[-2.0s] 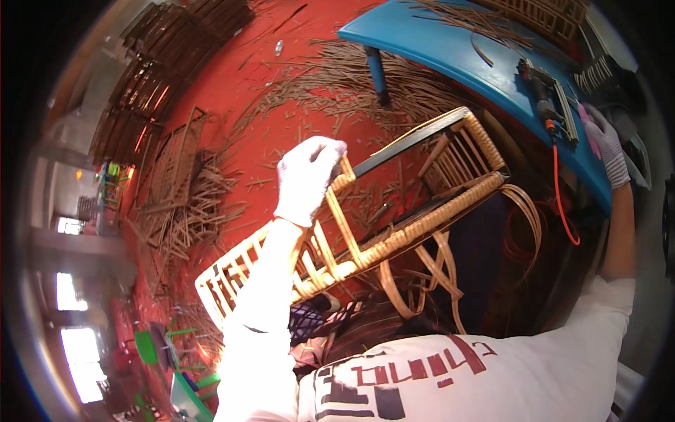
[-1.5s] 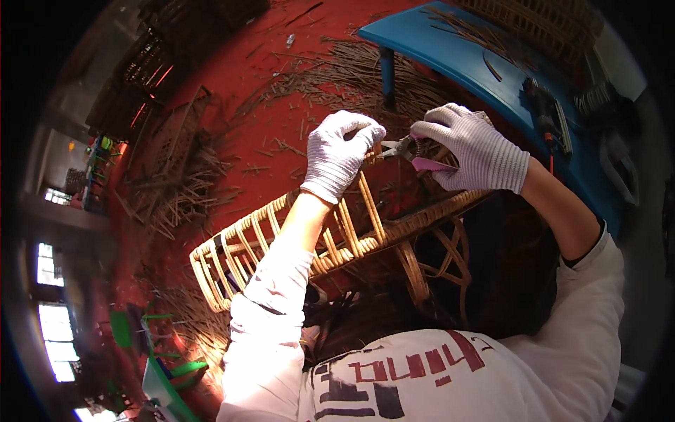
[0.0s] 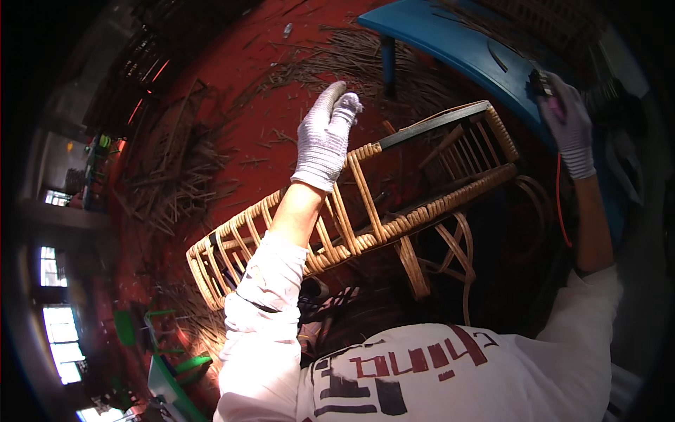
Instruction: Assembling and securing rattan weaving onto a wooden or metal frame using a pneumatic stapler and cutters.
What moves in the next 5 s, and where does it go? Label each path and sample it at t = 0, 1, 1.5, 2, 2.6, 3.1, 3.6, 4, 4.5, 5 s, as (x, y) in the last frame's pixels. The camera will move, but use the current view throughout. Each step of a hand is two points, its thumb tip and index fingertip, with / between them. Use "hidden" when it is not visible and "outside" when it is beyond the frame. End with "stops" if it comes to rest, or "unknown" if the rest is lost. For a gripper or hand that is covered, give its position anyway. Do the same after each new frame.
rattan-wrapped metal frame: (353, 200) (326, 222) (281, 257) (274, 279) (270, 280) (263, 275) (271, 271) (279, 266) (289, 265) (286, 226)
doubled rattan strip: (413, 269) (413, 269) (413, 269) (413, 269) (413, 269) (410, 289) (307, 147) (301, 147) (306, 157) (329, 169)
left hand: (353, 99)/(350, 91) (197, 270)/(186, 261) (170, 271)/(165, 267) (257, 256)/(246, 242) (253, 257)/(245, 246) (252, 253)/(244, 243) (265, 220)/(271, 215) (271, 217)/(270, 209) (292, 215)/(293, 204) (288, 173)/(288, 161)
right hand: (543, 102)/(547, 79) (495, 119)/(489, 122) (437, 180)/(442, 159) (334, 296)/(332, 297) (316, 328)/(300, 324) (328, 307)/(326, 301) (265, 206)/(270, 193) (274, 193)/(286, 181) (284, 176)/(289, 160) (329, 295)/(330, 265)

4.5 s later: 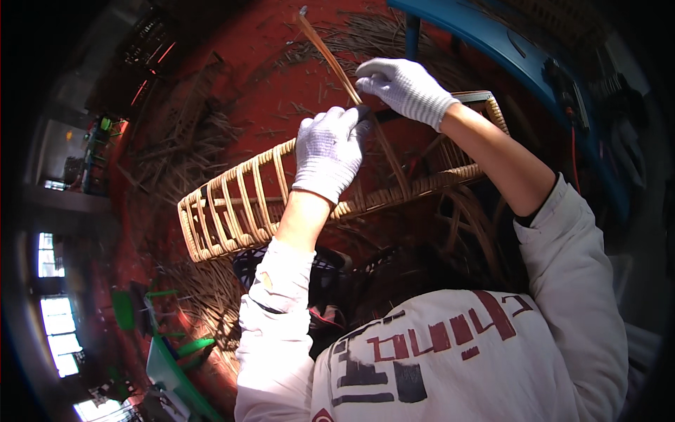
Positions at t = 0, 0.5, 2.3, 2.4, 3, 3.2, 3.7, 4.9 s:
rattan-wrapped metal frame: (353, 181) (341, 151) (339, 150) (339, 150) (338, 150) (335, 152) (333, 148) (325, 154)
doubled rattan strip: (353, 97) (371, 117) (365, 117) (365, 117) (363, 115) (361, 116) (360, 114) (359, 123)
left hand: (362, 125)/(362, 117) (351, 94)/(346, 88) unknown
right hand: (359, 84)/(361, 75) (398, 214)/(398, 182) (383, 200)/(383, 173) (384, 200)/(383, 173) (379, 202)/(381, 169) (379, 201)/(380, 170) (394, 176)/(384, 153) (380, 110)/(354, 109)

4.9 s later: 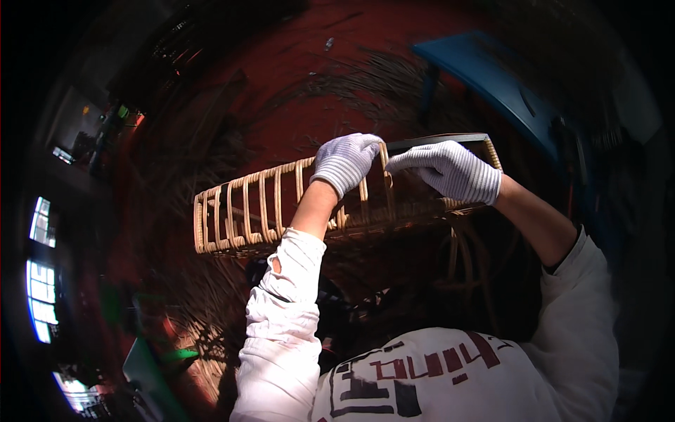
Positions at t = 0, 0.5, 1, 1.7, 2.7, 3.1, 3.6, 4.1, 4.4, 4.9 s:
rattan-wrapped metal frame: (353, 198) (352, 199) (351, 196) (371, 188) (373, 190) (375, 190) (395, 187) (371, 182) stops
doubled rattan strip: (387, 174) (405, 198) (405, 187) (381, 120) (396, 171) (406, 110) (399, 112) (395, 162) (396, 164) (400, 121)
left hand: (375, 141)/(378, 144) (368, 144)/(375, 135) (377, 141)/(378, 138) (388, 143)/(381, 126) (403, 135)/(397, 141) (396, 125)/(393, 123) (404, 136)/(405, 126) (410, 132)/(403, 139) (405, 130)/(403, 138) (393, 127)/(394, 127)
right hand: (412, 170)/(391, 166) (405, 192)/(398, 190) (402, 176)/(394, 172) (380, 131)/(381, 129) (418, 174)/(403, 165) (408, 122)/(405, 119) (395, 127)/(402, 129) (421, 154)/(413, 152) (418, 149)/(412, 143) (404, 128)/(403, 123)

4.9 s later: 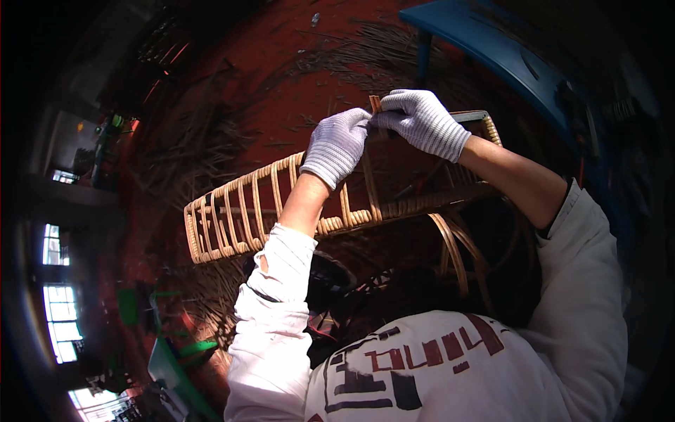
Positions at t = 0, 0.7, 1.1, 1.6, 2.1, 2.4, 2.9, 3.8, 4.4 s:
rattan-wrapped metal frame: (348, 190) (426, 148) (443, 142) (383, 164) (339, 196) (325, 202) (326, 204) (327, 207) (330, 177)
pneumatic stapler: (578, 116) (578, 116) (580, 108) (601, 125) (563, 126) (474, 134) (455, 138) (455, 143) (481, 102)
doubled rattan strip: (374, 111) (416, 89) (422, 88) (396, 109) (372, 124) (364, 133) (363, 146) (363, 146) (365, 102)
left hand: (367, 118)/(369, 117) (422, 102)/(414, 108) (429, 105)/(423, 107) (403, 113)/(391, 122) (382, 124)/(371, 125) (371, 128)/(363, 129) (366, 128)/(361, 128) (367, 124)/(362, 125) (374, 98)/(366, 105)
right hand: (379, 118)/(378, 113) (540, 46)/(541, 43) (577, 98)/(586, 97) (601, 115)/(603, 108) (581, 134)/(573, 141) (430, 162)/(445, 166) (383, 174)/(411, 173) (388, 175)/(413, 175) (456, 86)/(472, 108)

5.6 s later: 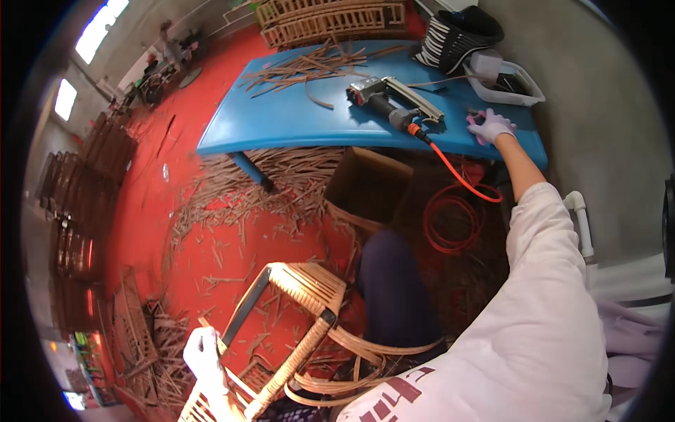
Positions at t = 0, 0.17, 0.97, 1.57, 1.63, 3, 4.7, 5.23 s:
rattan-wrapped metal frame: (269, 348) (260, 367) outside outside outside (248, 416) outside (240, 412)
pink-handled cutters: (478, 122) (493, 144) (223, 399) (233, 386) (233, 385) hidden hidden hidden
doubled rattan strip: (211, 332) (210, 337) (210, 403) (214, 406) (214, 404) hidden hidden hidden
doubled rattan strip: hidden hidden hidden hidden hidden outside (191, 350) (246, 387)
left hand: (210, 331)/(215, 338) (215, 339)/(214, 342) (204, 398)/(201, 395) (208, 399)/(205, 396) (207, 397)/(205, 394) (208, 379)/(206, 371) (221, 396)/(215, 389) (226, 377)/(223, 368)
right hand: (474, 127)/(490, 115) (485, 144)/(498, 139) (246, 397)/(209, 393) (251, 382)/(217, 380) (251, 381)/(217, 379) outside (203, 366)/(212, 354) (249, 347)/(243, 339)

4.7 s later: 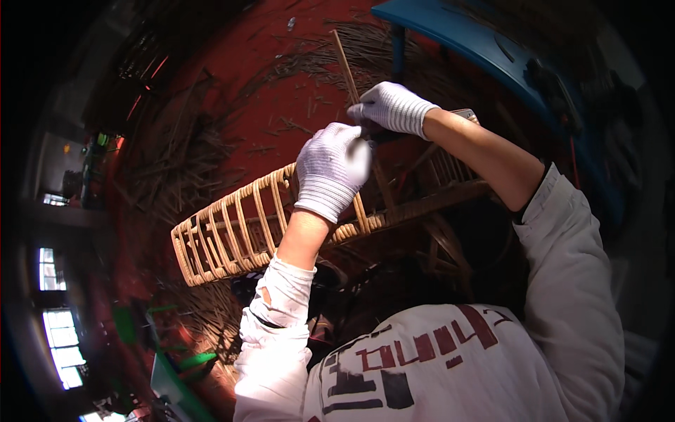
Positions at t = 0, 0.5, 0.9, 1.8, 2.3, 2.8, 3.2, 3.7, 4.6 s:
rattan-wrapped metal frame: (337, 206) (375, 177) (386, 168) (330, 206) (333, 200) (339, 197) stops
doubled rattan strip: (351, 90) (392, 160) (394, 164) (379, 180) (362, 101) (359, 108) (378, 168) (383, 170) (370, 107)
left hand: (370, 143)/(364, 133) (387, 130)/(377, 128) (389, 132)/(381, 132) (368, 147)/(363, 146) (366, 146)/(361, 140) (373, 135)/(362, 118) (377, 139)/(369, 133) (386, 144)/(379, 140) (375, 144)/(369, 126)
right hand: (352, 112)/(365, 113) (490, 100)/(486, 93) (485, 125)/(484, 115) (404, 174)/(379, 167) (350, 93)/(356, 90) (357, 118)/(371, 119) (372, 90)/(371, 86) (404, 172)/(396, 166) (373, 117)/(373, 112)

